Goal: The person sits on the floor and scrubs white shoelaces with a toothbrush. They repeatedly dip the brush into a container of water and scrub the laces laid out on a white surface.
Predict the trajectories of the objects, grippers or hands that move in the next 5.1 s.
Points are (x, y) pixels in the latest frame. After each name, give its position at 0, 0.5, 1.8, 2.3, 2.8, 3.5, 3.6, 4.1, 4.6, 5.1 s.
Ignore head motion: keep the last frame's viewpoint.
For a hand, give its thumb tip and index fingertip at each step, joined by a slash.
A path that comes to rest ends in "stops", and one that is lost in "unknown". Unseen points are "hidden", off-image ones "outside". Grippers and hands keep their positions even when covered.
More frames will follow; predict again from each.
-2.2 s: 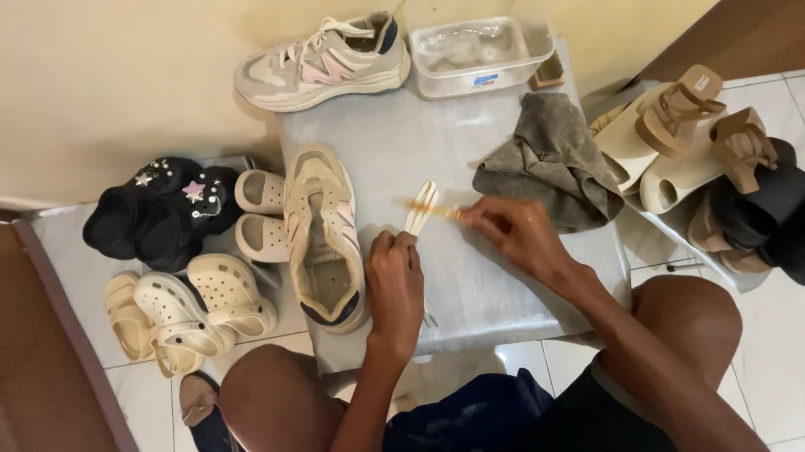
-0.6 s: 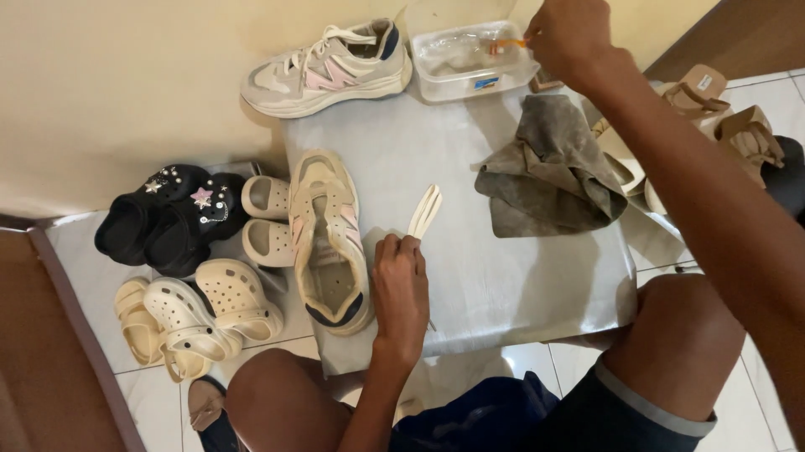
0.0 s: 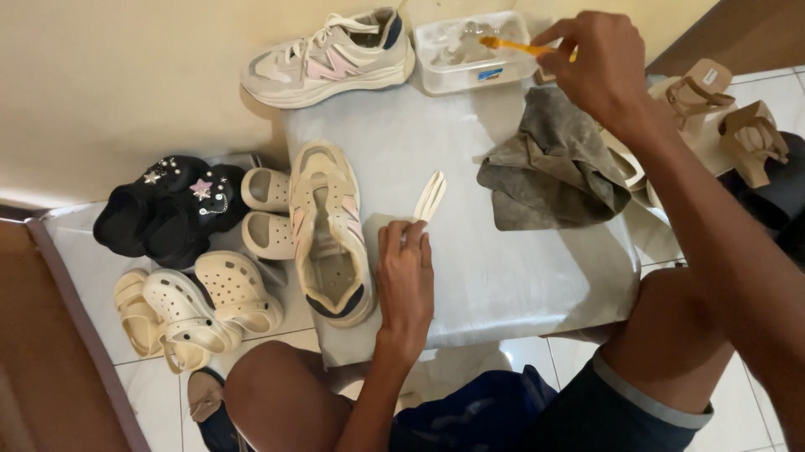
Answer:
orange toothbrush: (528, 49) (545, 67) (474, 212) (460, 232) (471, 211) (471, 222) (484, 205) (490, 200) (481, 210) (459, 236)
left hand: (423, 239)/(423, 225) (424, 246)/(423, 240) (418, 258)/(425, 252) (419, 257)/(430, 256) (417, 260)/(428, 250) (416, 268)/(428, 251) (414, 268)/(427, 252) (414, 274)/(424, 253) stops
right hand: (547, 59)/(541, 40) (562, 89)/(559, 66) (496, 229)/(491, 226) (484, 241)/(481, 241) (489, 222)/(486, 221) (488, 232)/(483, 229) (498, 219)/(494, 216) (507, 211)/(501, 207) (499, 222)/(493, 215) (480, 247)/(475, 240)

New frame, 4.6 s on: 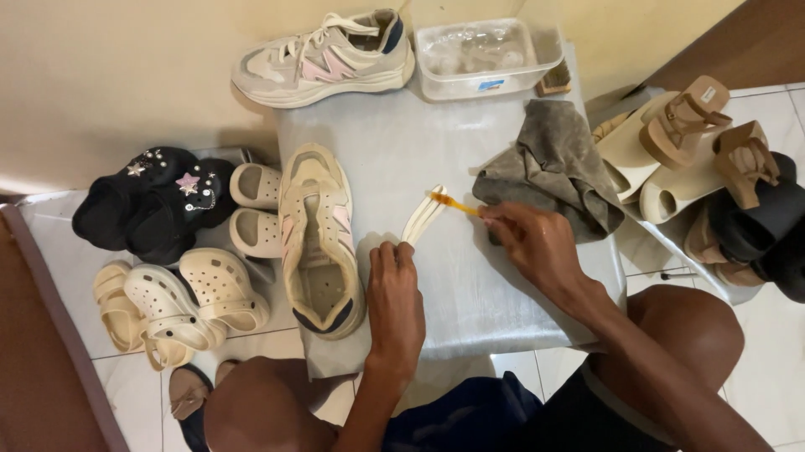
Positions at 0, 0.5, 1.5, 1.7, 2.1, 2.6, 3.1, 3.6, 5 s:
orange toothbrush: (472, 211) (449, 237) (466, 213) (461, 212) (450, 232) (464, 210) (481, 203) (478, 200) (447, 240)
left hand: (398, 276)/(409, 257) (400, 273)/(413, 259) (404, 273)/(412, 256) (404, 273)/(413, 257) (406, 270)/(415, 252) (409, 274)/(415, 252) (407, 275)/(416, 253) (408, 280)/(416, 251) (410, 264)/(420, 263)
right hand: (489, 223)/(484, 216) (470, 248)/(465, 241) (483, 222)/(477, 223) (477, 219)/(472, 221) (466, 240)/(458, 237) (479, 224)/(474, 220) (492, 215)/(490, 210) (493, 215)/(483, 210) (467, 251)/(458, 249)

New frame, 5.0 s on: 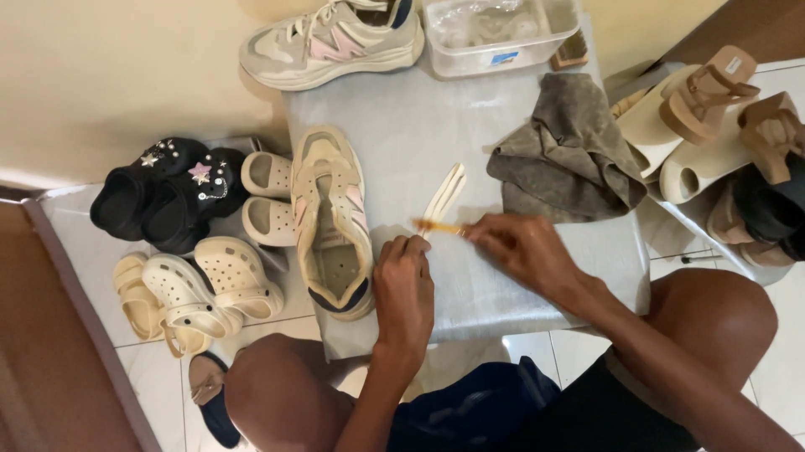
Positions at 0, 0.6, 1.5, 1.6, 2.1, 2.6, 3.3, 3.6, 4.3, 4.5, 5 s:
orange toothbrush: (457, 230) (468, 221) (475, 214) (472, 218) (475, 209) (480, 206) (466, 229) (463, 245) (493, 184) (487, 193) (501, 181)
left hand: (419, 254)/(429, 253) (417, 252)/(427, 244) (425, 255)/(432, 236) (424, 252)/(430, 232) (423, 267)/(432, 243) (427, 278)/(431, 257) (422, 289)/(429, 255) stops
right hand: (478, 241)/(468, 239) (488, 234)/(477, 230) (492, 224)/(483, 219) (488, 229)/(478, 223) (494, 220)/(488, 212) (497, 217)/(492, 211) (487, 239)/(478, 237) (485, 252)/(482, 251) (503, 197)/(507, 193) (501, 204)/(501, 202) (511, 198)/(513, 194)

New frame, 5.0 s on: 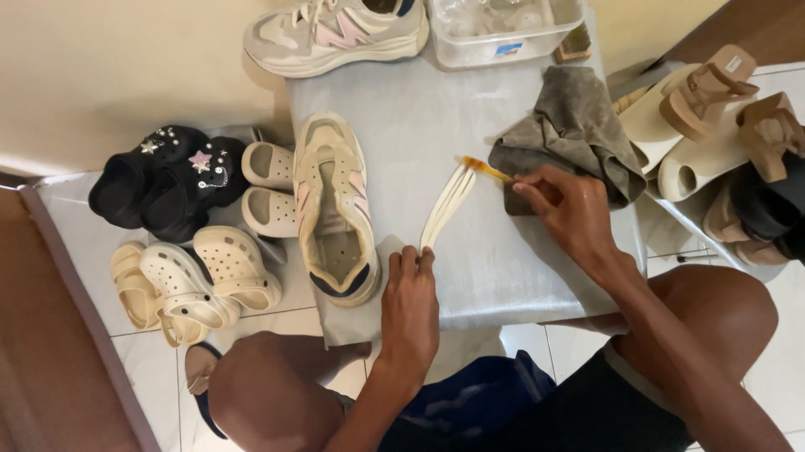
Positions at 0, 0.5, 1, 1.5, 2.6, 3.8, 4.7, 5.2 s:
orange toothbrush: (503, 177) (487, 186) (480, 185) (464, 222) (488, 178) (557, 6) (556, 20) (559, 29)
folded white shoelace: (447, 205) (440, 195) (438, 187) (445, 188) stops
left hand: (421, 282)/(428, 251) (420, 270)/(429, 242) (429, 257)/(434, 235) (426, 264)/(433, 242) (424, 272)/(434, 244) (422, 281)/(427, 240) (422, 273)/(427, 239) (422, 274)/(427, 238)
right hand: (512, 194)/(514, 190) (501, 195)/(502, 192) (494, 194)/(496, 191) (486, 230)/(483, 227) (502, 189)/(501, 187) (573, 16)/outside (577, 35)/(567, 10) (573, 43)/(573, 21)

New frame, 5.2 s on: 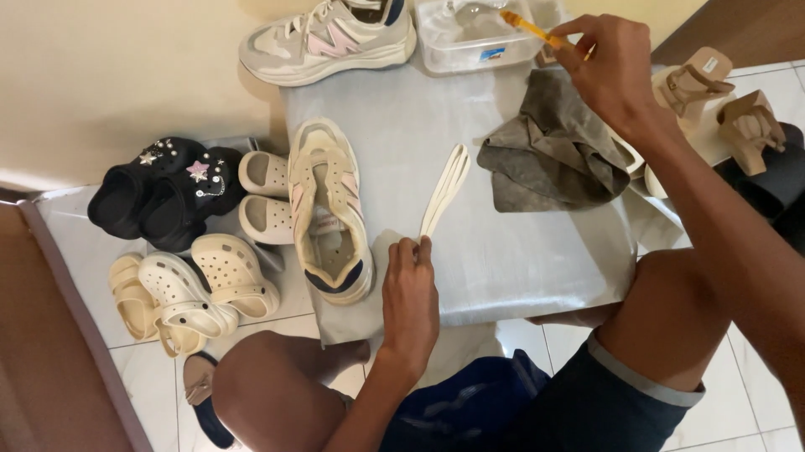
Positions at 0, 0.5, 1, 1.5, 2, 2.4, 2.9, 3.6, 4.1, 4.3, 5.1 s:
orange toothbrush: (545, 35) (464, 240) (472, 220) (469, 222) (464, 235) (467, 227) (476, 227) (481, 225) (481, 226) (479, 226) (473, 228)
right hand: (558, 48)/(558, 27) (488, 253)/(475, 241) (493, 233)/(484, 225) (491, 234)/(482, 230) (488, 245)/(478, 237) (490, 237)/(479, 229) (501, 238)/(490, 227) (505, 237)/(493, 224) (508, 237)/(495, 226) (505, 236)/(493, 227) (494, 239)/(485, 232)

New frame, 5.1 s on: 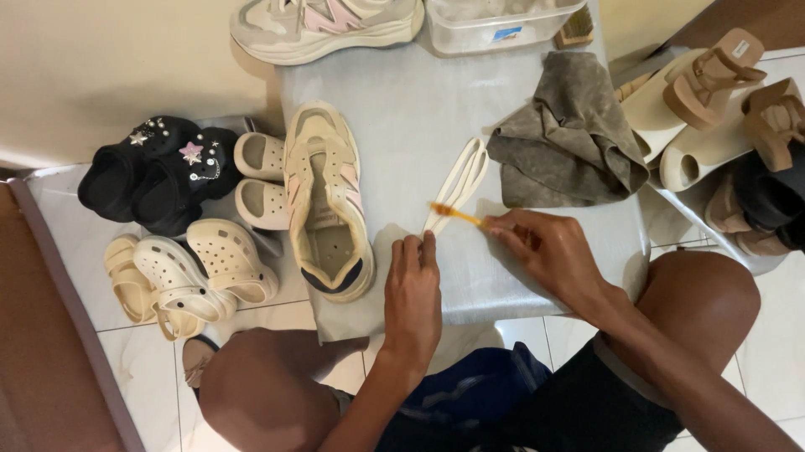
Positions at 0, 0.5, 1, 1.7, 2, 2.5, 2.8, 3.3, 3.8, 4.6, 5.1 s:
orange toothbrush: (475, 221) (482, 208) (466, 232) (484, 208) (489, 205) (498, 197) (516, 187) (481, 173) (464, 215) (486, 191) (483, 210)
folded white shoelace: (458, 186) (455, 186) (457, 186) (458, 189) (457, 188) (451, 192) (449, 188) (440, 185) (445, 189) stops
right hand: (498, 233)/(488, 226) (501, 225)/(494, 216) (484, 239)/(478, 237) (507, 224)/(501, 224) (509, 219)/(502, 216) (517, 210)/(510, 203) (532, 200)/(530, 192) (503, 188)/(497, 181) (488, 229)/(483, 224) (510, 206)/(501, 200) (513, 222)/(506, 218)

